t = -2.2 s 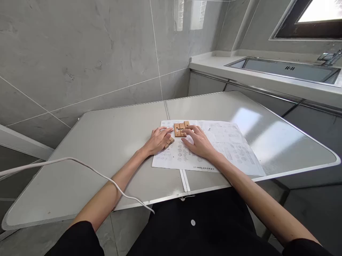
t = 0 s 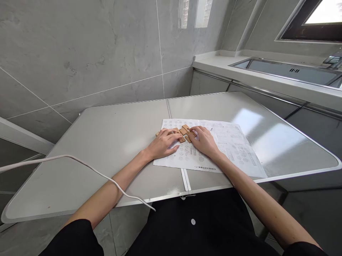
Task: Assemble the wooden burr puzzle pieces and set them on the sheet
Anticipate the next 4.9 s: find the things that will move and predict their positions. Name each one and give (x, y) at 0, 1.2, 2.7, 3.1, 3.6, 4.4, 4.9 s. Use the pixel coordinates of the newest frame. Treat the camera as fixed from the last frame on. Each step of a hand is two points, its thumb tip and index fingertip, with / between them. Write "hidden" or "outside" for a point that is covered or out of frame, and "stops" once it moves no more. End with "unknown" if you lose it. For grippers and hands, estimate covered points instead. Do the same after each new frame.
dark flat slotted wooden piece: (180, 137) (185, 146) stops
dark flat notched wooden piece: (183, 131) (183, 133) (180, 137) (180, 137) (180, 137) (182, 139) (179, 144)
left hand: (178, 146)/(186, 139) (177, 144)/(180, 140) (177, 144)/(180, 143) (178, 144)/(179, 143) (178, 143)/(178, 143) (184, 136)/(177, 139) (181, 133)/(178, 137)
right hand: (189, 134)/(189, 132) (189, 137)/(191, 135) (191, 134)/(191, 136) (191, 136)/(192, 138) (190, 135)/(191, 136) (188, 132)/(187, 138) (187, 138)/(194, 145)

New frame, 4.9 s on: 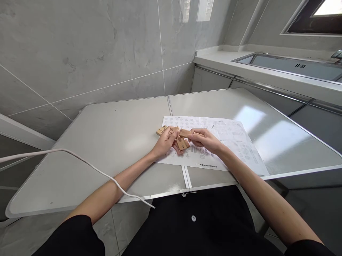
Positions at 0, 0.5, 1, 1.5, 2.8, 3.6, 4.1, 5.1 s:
dark flat notched wooden piece: (180, 142) (180, 143) (178, 134) (180, 134) (180, 130) stops
left hand: (181, 130)/(179, 134) (180, 130)/(186, 129) (175, 125)/(178, 124) (180, 129)/(179, 126) (181, 141)/(183, 122) (181, 137)/(182, 122) stops

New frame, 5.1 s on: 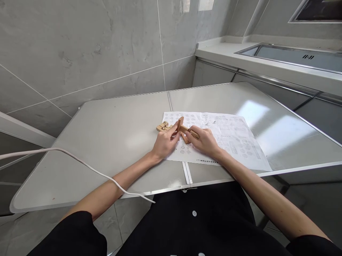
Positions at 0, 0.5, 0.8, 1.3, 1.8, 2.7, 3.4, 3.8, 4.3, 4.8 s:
dark flat notched wooden piece: (180, 124) (181, 125) (181, 125) (181, 125) (182, 126) (185, 127) (185, 128) (185, 128) (185, 130) (181, 131)
left hand: (181, 132)/(182, 118) (181, 133)/(183, 118) (182, 132)/(183, 118) (181, 133)/(184, 119) (182, 134)/(184, 119) (183, 134)/(189, 123) (183, 136)/(190, 124) (184, 135)/(190, 123) (182, 130)/(182, 121) (181, 127)/(180, 133)
right hand: (186, 132)/(193, 139) (185, 132)/(192, 138) (185, 132)/(192, 138) (185, 133)/(192, 138) (185, 132)/(191, 139) (185, 133)/(190, 138) (185, 133)/(188, 138) (185, 132)/(189, 138) (187, 127)/(192, 136) (197, 118)/(190, 130)

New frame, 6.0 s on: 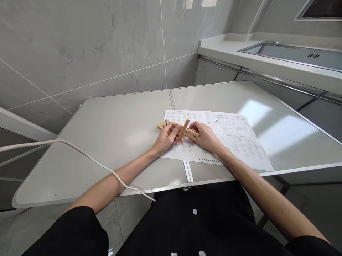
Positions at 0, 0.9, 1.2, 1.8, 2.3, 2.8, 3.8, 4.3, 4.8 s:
dark flat slotted wooden piece: hidden (191, 123) (192, 125) (190, 131) (184, 134) (183, 138) (184, 138) (205, 109) (232, 108)
dark flat notched wooden piece: (183, 132) (185, 133) (183, 133) (182, 135) hidden hidden (184, 137) (205, 108) (231, 107)
dark flat notched wooden piece: (189, 134) (188, 139) (188, 140) (189, 141) (188, 140) (187, 142) (187, 140) (205, 109) (232, 110)
left hand: (183, 125)/(183, 130) (184, 128)/(183, 132) (184, 128)/(184, 131) (185, 129)/(185, 132) (183, 128)/(182, 131) (183, 128)/(185, 130) (182, 126)/(185, 131) (176, 120)/(183, 124) (180, 124)/(185, 129)
right hand: (188, 134)/(190, 132) (197, 119)/(193, 123) (196, 120)/(193, 125) (195, 125)/(192, 126) (190, 127)/(188, 129) (187, 132)/(187, 132) (190, 136)/(193, 144) (206, 111)/(209, 118) (226, 108)/(230, 113)

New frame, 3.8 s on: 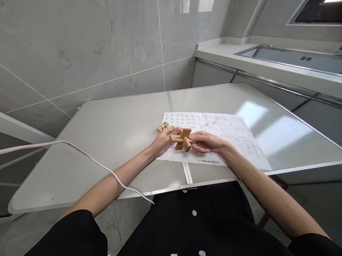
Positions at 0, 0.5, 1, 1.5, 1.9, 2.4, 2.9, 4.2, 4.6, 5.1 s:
dark flat slotted wooden piece: (183, 139) (203, 111) (229, 110) (237, 114) stops
dark flat notched wooden piece: (183, 139) (203, 110) (229, 109) (234, 113) (234, 113) (236, 114) stops
dark flat notched wooden piece: (186, 142) (203, 111) (230, 111) (234, 114) (234, 114) (236, 115) stops
light notched wooden bar: hidden (165, 128) (165, 128) (165, 128) (165, 128) (165, 128) (165, 128) (169, 129) (170, 129) (182, 138)
light notched wooden bar: (164, 128) (164, 128) (164, 128) (164, 128) (164, 128) (164, 128) (164, 128) (165, 127) (166, 126) (177, 137)
light notched wooden bar: (162, 127) (162, 127) (162, 127) (162, 127) (162, 127) (162, 127) (162, 127) (163, 124) (164, 124) (173, 137)
left hand: (180, 128)/(184, 133) (174, 122)/(182, 126) (179, 126)/(184, 130) (181, 128)/(184, 132) (182, 129)/(185, 133) (182, 130)/(185, 133) (184, 134)/(185, 136) (174, 131)/(166, 121) (174, 132)/(168, 121) (182, 146)/(183, 131)
right hand: (189, 137)/(192, 146) (204, 113)/(207, 119) (223, 110)/(228, 115) (233, 110)/(229, 112) (234, 110)/(231, 113) (235, 110)/(235, 116) (209, 112)/(212, 118) (189, 127)/(192, 131) stops

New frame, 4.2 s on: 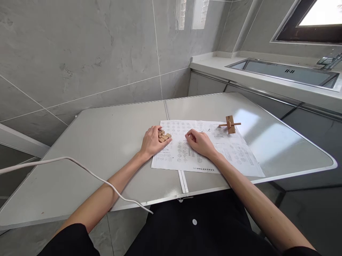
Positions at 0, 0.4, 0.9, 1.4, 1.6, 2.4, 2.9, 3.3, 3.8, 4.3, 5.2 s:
light notched wooden bar: (166, 137) (167, 137) (178, 147) (179, 147) (179, 147) (175, 140) (175, 141) (171, 134) (168, 132) (169, 132) (172, 138)
light notched wooden bar: (162, 135) (163, 135) (174, 146) (174, 147) (174, 147) (175, 147) (175, 147) (175, 147) (175, 149) (179, 140) (177, 142)
light notched wooden bar: (160, 132) (161, 132) (169, 146) (169, 146) (170, 145) (171, 141) (172, 143) (170, 140) (169, 138) (170, 138) (171, 141)
left hand: (171, 139)/(164, 129) (171, 140)/(165, 129) (179, 154)/(179, 140) (175, 158)/(171, 143) (177, 157)/(174, 141) (181, 152)/(176, 134) (182, 155)/(177, 136) (178, 145)/(171, 132) (176, 141)/(168, 130) (177, 143)/(169, 130) (181, 151)/(178, 135)
right hand: (186, 136)/(189, 140) (186, 136)/(188, 140) (186, 137)/(188, 140) (178, 152)/(182, 148) (178, 155)/(182, 151) (182, 141)/(181, 140) (182, 140)/(183, 141) (182, 140)/(181, 139) (173, 158)/(179, 150) (180, 142)/(178, 139) (179, 143)/(178, 140)

